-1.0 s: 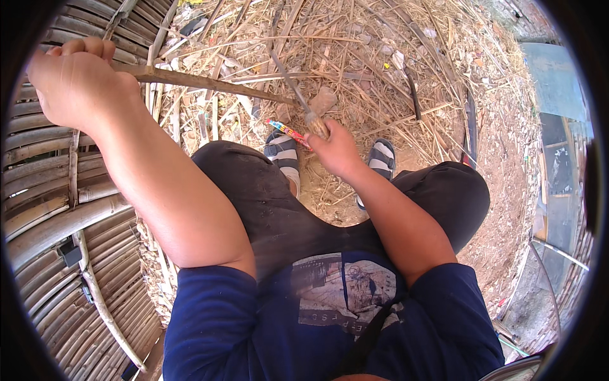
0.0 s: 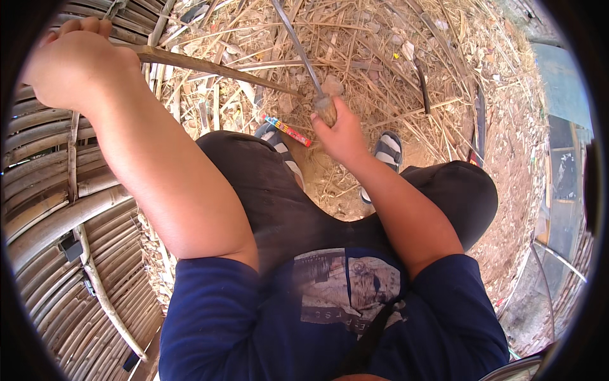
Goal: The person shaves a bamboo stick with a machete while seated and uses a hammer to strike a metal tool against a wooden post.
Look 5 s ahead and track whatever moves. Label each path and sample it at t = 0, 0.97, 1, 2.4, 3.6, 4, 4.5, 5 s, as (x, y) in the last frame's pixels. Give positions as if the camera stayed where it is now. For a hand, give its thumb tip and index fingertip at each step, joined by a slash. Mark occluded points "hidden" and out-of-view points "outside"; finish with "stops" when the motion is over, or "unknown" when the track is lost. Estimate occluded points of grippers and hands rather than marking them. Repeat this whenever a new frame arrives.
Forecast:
machete with wooden handle: (305, 59) (295, 105) (296, 106) (296, 102) (314, 54) (307, 94) (294, 101) (312, 52)
right hand: (311, 124)/(321, 113) (311, 149)/(319, 136) (311, 149)/(318, 137) (311, 142)/(318, 130) (305, 119)/(314, 105) (314, 131)/(320, 123) (308, 139)/(315, 128) (305, 112)/(315, 97)

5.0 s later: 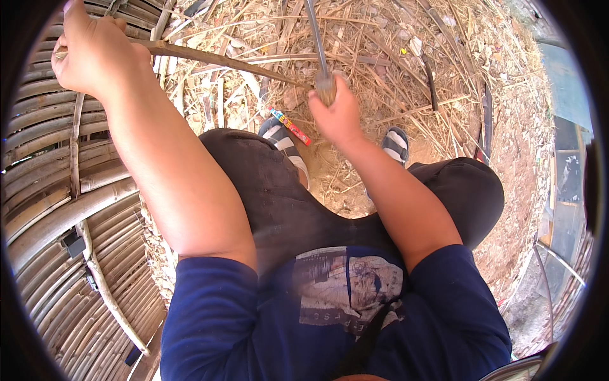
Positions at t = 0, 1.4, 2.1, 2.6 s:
long bamboo stick: (205, 57) hidden (218, 40) (210, 27)
machete with wooden handle: (319, 46) (346, 32) (326, 48) (312, 76)
right hand: (312, 107)/(321, 91) (334, 71)/(336, 65) (322, 95)/(332, 85) (323, 118)/(331, 107)

